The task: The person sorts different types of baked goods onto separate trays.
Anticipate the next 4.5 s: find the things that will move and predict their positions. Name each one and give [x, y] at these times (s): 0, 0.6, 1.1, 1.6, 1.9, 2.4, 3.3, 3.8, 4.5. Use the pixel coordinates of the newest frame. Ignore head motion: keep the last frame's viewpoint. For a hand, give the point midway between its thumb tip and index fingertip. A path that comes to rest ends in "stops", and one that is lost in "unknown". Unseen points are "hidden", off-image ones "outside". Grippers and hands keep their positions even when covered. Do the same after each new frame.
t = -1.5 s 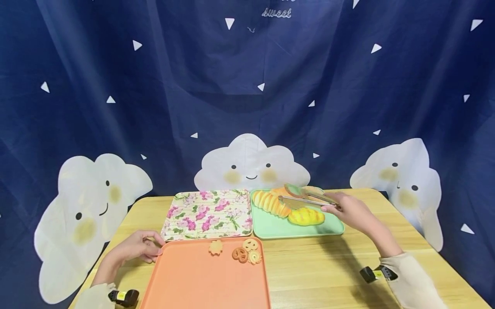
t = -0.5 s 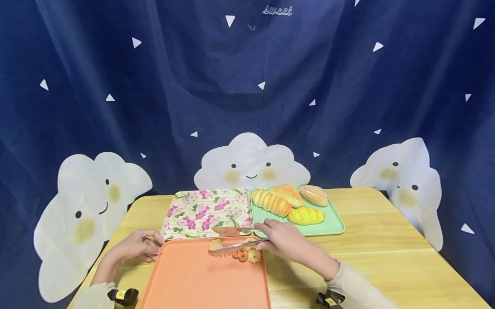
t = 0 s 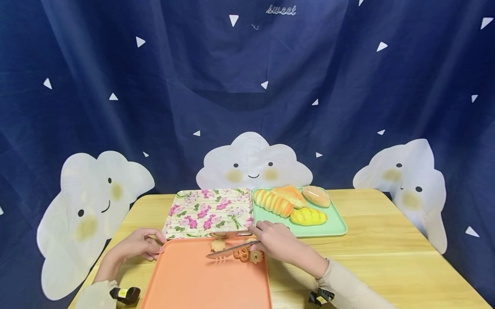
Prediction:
metal tongs: [240, 241] [239, 241] [238, 239] [238, 240] [238, 237] [246, 199] [248, 198] [250, 195] [253, 200]
right hand: [250, 243] [250, 242] [249, 239] [249, 240] [250, 237] [257, 206] [254, 205] [257, 202] [260, 203]

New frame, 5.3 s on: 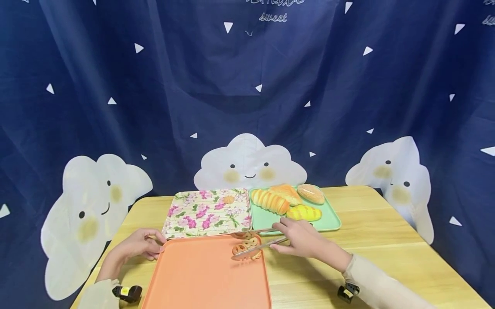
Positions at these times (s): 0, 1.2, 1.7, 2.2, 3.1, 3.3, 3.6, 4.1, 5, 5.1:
metal tongs: [264, 239] [258, 248] [260, 245] [256, 250] [249, 243] [250, 231] [252, 211] [254, 201] stops
brown pretzel cookie: [241, 251] [238, 258] [236, 260] [233, 263] [228, 252] [228, 236] [231, 212] [236, 201] [239, 206] [239, 207]
right hand: [271, 238] [265, 249] [269, 246] [264, 250] [258, 244] [258, 232] [259, 215] [262, 208] stops

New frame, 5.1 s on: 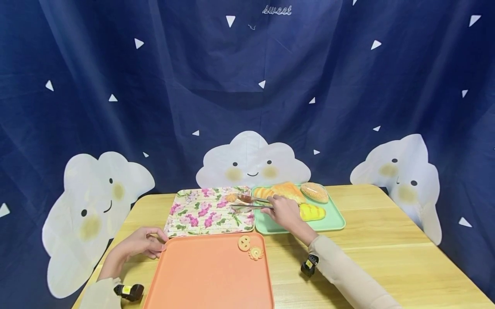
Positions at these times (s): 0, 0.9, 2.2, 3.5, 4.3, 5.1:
metal tongs: [258, 203] [262, 227] [260, 239] [252, 246] [256, 244] [249, 234]
round smiley cookie: [244, 244] [244, 244] [241, 246] [233, 254] [235, 251] [227, 239]
right hand: [265, 210] [269, 229] [264, 240] [260, 248] [266, 245] [256, 236]

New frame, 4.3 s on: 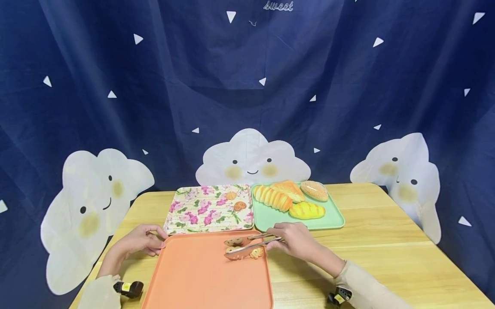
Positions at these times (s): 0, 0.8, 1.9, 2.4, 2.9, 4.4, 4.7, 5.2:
metal tongs: [255, 242] [248, 232] [230, 194] [231, 194] [232, 194] [265, 226] [274, 233] [273, 237]
round smiley cookie: [235, 249] [227, 237] [215, 193] [216, 194] [215, 200] stops
right hand: [266, 244] [256, 234] [234, 198] [238, 202] [235, 199] [273, 226] [283, 231] [283, 237]

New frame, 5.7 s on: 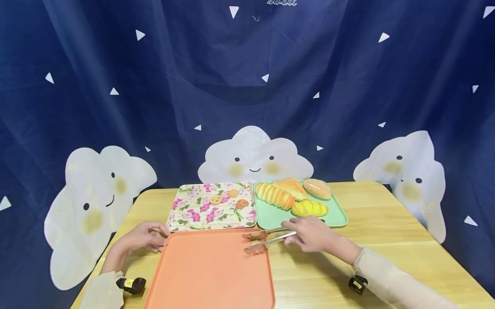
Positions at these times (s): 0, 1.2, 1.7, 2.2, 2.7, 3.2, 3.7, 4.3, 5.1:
metal tongs: [273, 236] [261, 234] [253, 230] [243, 216] [234, 207] [230, 209] [230, 207] stops
scalloped flower cookie: [255, 245] [247, 240] [237, 234] [227, 220] [219, 212] stops
right hand: [283, 238] [269, 233] [261, 230] [253, 217] [243, 209] [237, 208] stops

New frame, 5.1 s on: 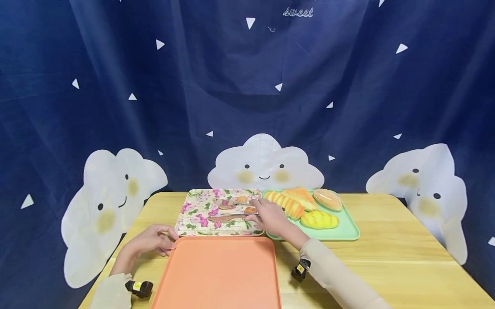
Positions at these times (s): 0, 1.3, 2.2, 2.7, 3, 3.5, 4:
metal tongs: [241, 211] [288, 220] [318, 241] [316, 249] stops
right hand: [246, 211] [297, 224] [324, 243] [321, 250] [318, 250] stops

